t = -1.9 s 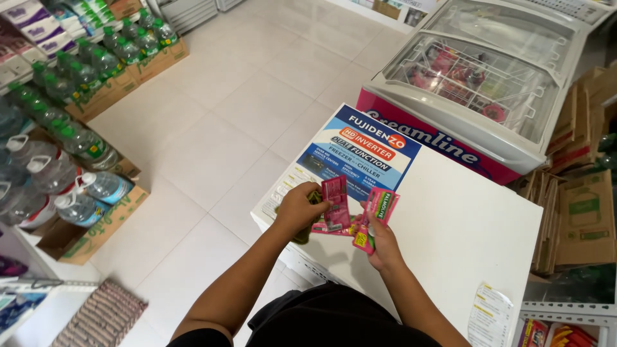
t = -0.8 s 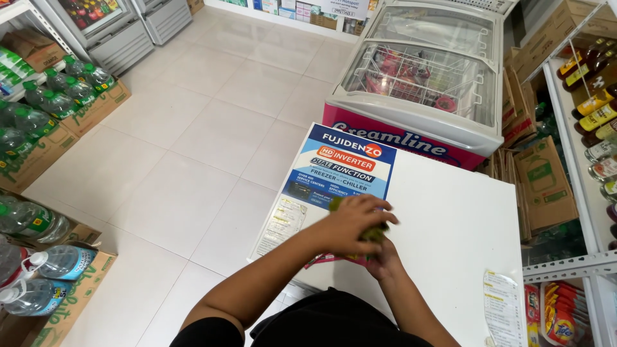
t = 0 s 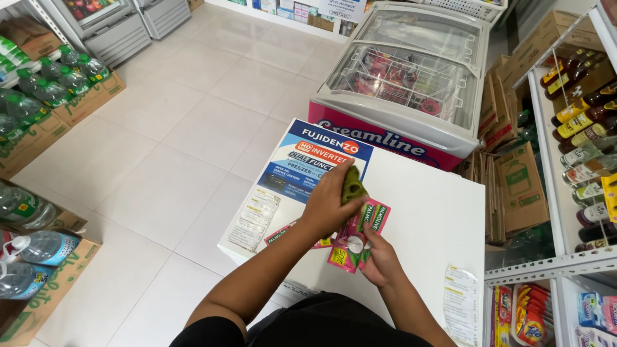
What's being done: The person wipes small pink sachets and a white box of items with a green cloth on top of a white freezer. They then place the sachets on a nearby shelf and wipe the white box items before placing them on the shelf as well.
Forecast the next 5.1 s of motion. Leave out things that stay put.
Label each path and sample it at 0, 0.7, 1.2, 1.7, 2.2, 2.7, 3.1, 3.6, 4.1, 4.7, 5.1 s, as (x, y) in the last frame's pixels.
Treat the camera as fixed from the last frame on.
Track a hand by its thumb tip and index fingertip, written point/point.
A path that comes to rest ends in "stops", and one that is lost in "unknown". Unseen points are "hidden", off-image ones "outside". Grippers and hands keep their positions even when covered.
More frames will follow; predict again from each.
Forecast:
green cloth: (352, 187) (374, 218) (347, 222) (350, 213) (377, 271) (394, 266) (386, 236) (348, 247) (360, 235) (367, 256) (350, 263)
pink Palmolive sachets: (360, 234) (375, 252) (372, 252) (382, 251) (381, 229) (397, 230) (385, 245) (367, 255) (374, 273) (399, 260) (367, 254)
left hand: (366, 203)/(357, 164) (389, 234)/(387, 203) (368, 241)/(361, 216) (359, 220)/(356, 200) (378, 273)/(391, 254) (409, 296)/(411, 245) (405, 260)/(403, 224) (372, 259)/(359, 225) (370, 239)/(360, 218) (381, 266)/(375, 237) (354, 261)/(363, 250)
right hand: (366, 224)/(351, 220) (378, 238)/(362, 225) (371, 242)/(365, 241) (385, 231)/(366, 234) (382, 232)/(378, 235) (382, 236)/(372, 233) (379, 230)/(360, 227) (364, 237)/(355, 246) (375, 250)/(355, 253) (401, 245)/(393, 246) (360, 242)/(354, 240)

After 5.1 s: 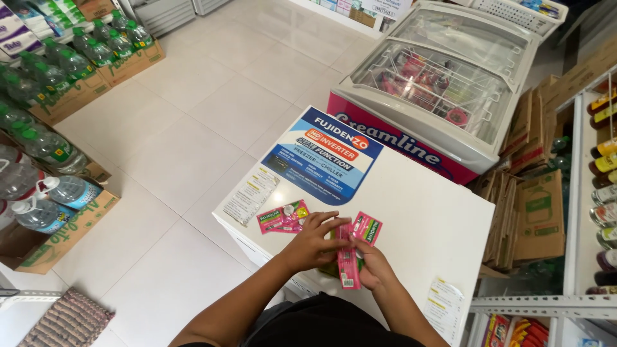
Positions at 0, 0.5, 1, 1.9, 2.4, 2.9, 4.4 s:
green cloth: (330, 265) (330, 265) (330, 265) (355, 246) (437, 258) (403, 218) (377, 242)
pink Palmolive sachets: (354, 249) (333, 218) (325, 217) (403, 253) (428, 224) (389, 260) (384, 239)
pink Palmolive sachet: hidden (303, 207) (300, 209) (287, 208) stops
left hand: (339, 252)/(349, 242) (288, 207)/(297, 196) (288, 208)/(291, 197) (355, 269)/(364, 245) (436, 290)/(445, 243) (409, 225)/(403, 202) (385, 259)/(387, 229)
right hand: (350, 236)/(346, 234) (342, 204)/(323, 206) (332, 207)/(323, 205) (418, 247)/(396, 241) (419, 241)/(412, 230) (412, 241)/(381, 233) (383, 219)/(373, 222)

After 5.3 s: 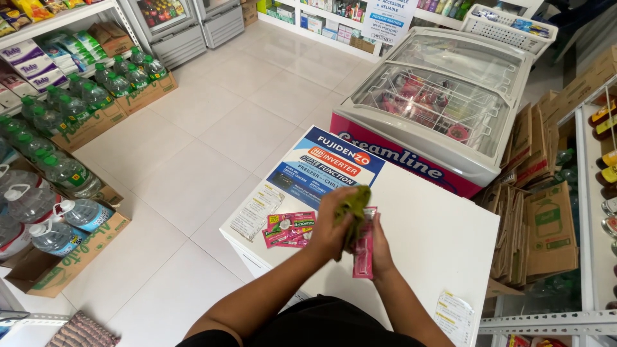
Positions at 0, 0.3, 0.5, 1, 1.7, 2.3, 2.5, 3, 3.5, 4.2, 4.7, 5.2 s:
green cloth: (354, 210) (376, 225) (369, 219) (341, 267) stops
pink Palmolive sachets: (364, 246) (365, 274) (358, 275) (369, 257) (293, 222) (252, 197) (263, 196) (294, 198) (299, 185) (297, 226) (311, 234) (306, 225)
pink Palmolive sachet: (286, 233) (286, 233) (286, 233) (286, 233) (286, 233) (276, 224) (276, 221) (276, 221) (276, 221) hidden hidden hidden
left hand: (349, 216)/(356, 194) (379, 234)/(388, 214) (364, 212)/(368, 206) (352, 254)/(360, 251) (281, 221)/(280, 207) (246, 200)/(243, 189) (250, 194)/(247, 183) (278, 197)/(272, 193) (286, 193)/(286, 180) (281, 236)/(276, 214) (288, 245)/(297, 224) (286, 224)/(300, 210)
right hand: (376, 212)/(350, 214) (372, 219)/(346, 212) (363, 237)/(344, 247) (357, 266)/(366, 240) (310, 222)/(307, 213) (291, 232)/(289, 210) (292, 215)/(298, 206) (313, 196)/(305, 190) (334, 188)/(327, 187) (314, 250)/(322, 224) (322, 246)/(327, 230) (314, 232)/(319, 217)

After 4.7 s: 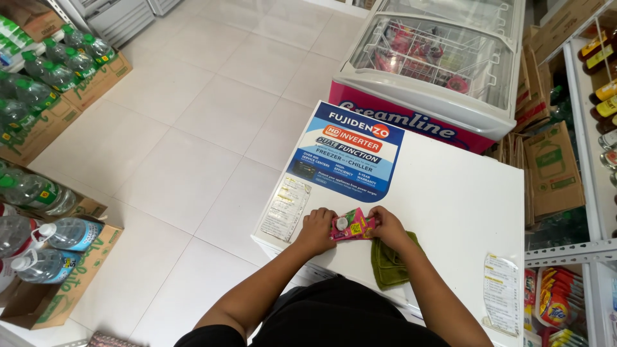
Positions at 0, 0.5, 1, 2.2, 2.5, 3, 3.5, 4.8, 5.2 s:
pink Palmolive sachets: (352, 226) (347, 218) (352, 223) (340, 221) (341, 221) (340, 224) (339, 226) (333, 265) (238, 297)
left hand: (332, 241)/(335, 218) (325, 220)/(339, 204) (336, 224)/(347, 207) (332, 233)/(323, 198) (328, 231)/(325, 200) (325, 227)/(323, 219) (327, 234)/(327, 223) (333, 286)/(323, 281) (237, 322)/(226, 319)
right hand: (365, 235)/(366, 217) (357, 224)/(357, 206) (346, 233)/(353, 213) (344, 229)/(353, 211) (346, 230)/(353, 218) (347, 233)/(352, 216) (344, 234)/(347, 220) (344, 278)/(339, 254) (246, 304)/(237, 285)

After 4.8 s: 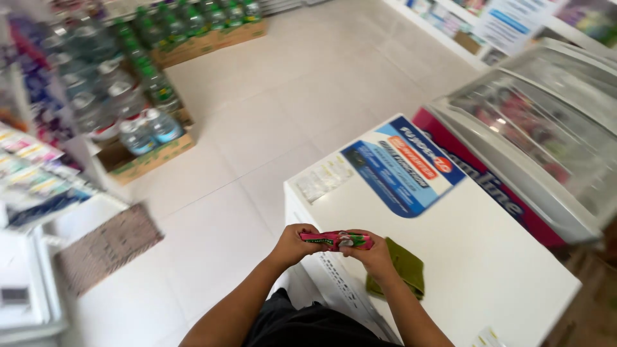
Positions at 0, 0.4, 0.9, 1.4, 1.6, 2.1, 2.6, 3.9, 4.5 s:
pink Palmolive sachets: (335, 240) (250, 214) (146, 146) (151, 53) (125, 28) outside outside outside outside
left hand: (326, 249)/(321, 241) (241, 227)/(234, 220) (123, 153)/(122, 140) (139, 67)/(136, 60) (118, 39)/(110, 29) (59, 4)/(49, 6) outside outside outside
right hand: (339, 253)/(346, 234) (254, 220)/(255, 203) (156, 153)/(152, 142) (146, 59)/(139, 50) (125, 34)/(118, 26) outside outside outside outside

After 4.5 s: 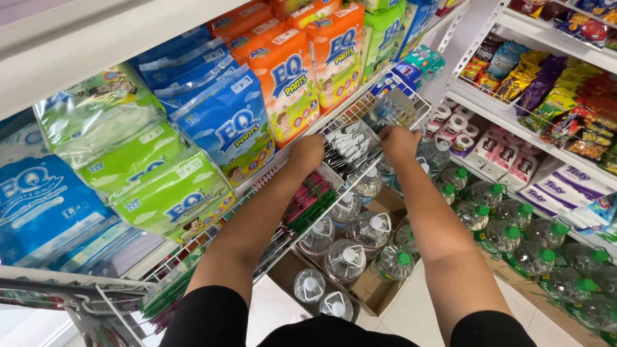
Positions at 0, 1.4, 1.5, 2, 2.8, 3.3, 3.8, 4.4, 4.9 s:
white box of sachets: (351, 150) outside outside outside outside hidden hidden hidden hidden
left hand: (322, 141)/(320, 144) outside outside outside outside unknown
right hand: (382, 141)/(382, 139) outside outside outside outside unknown

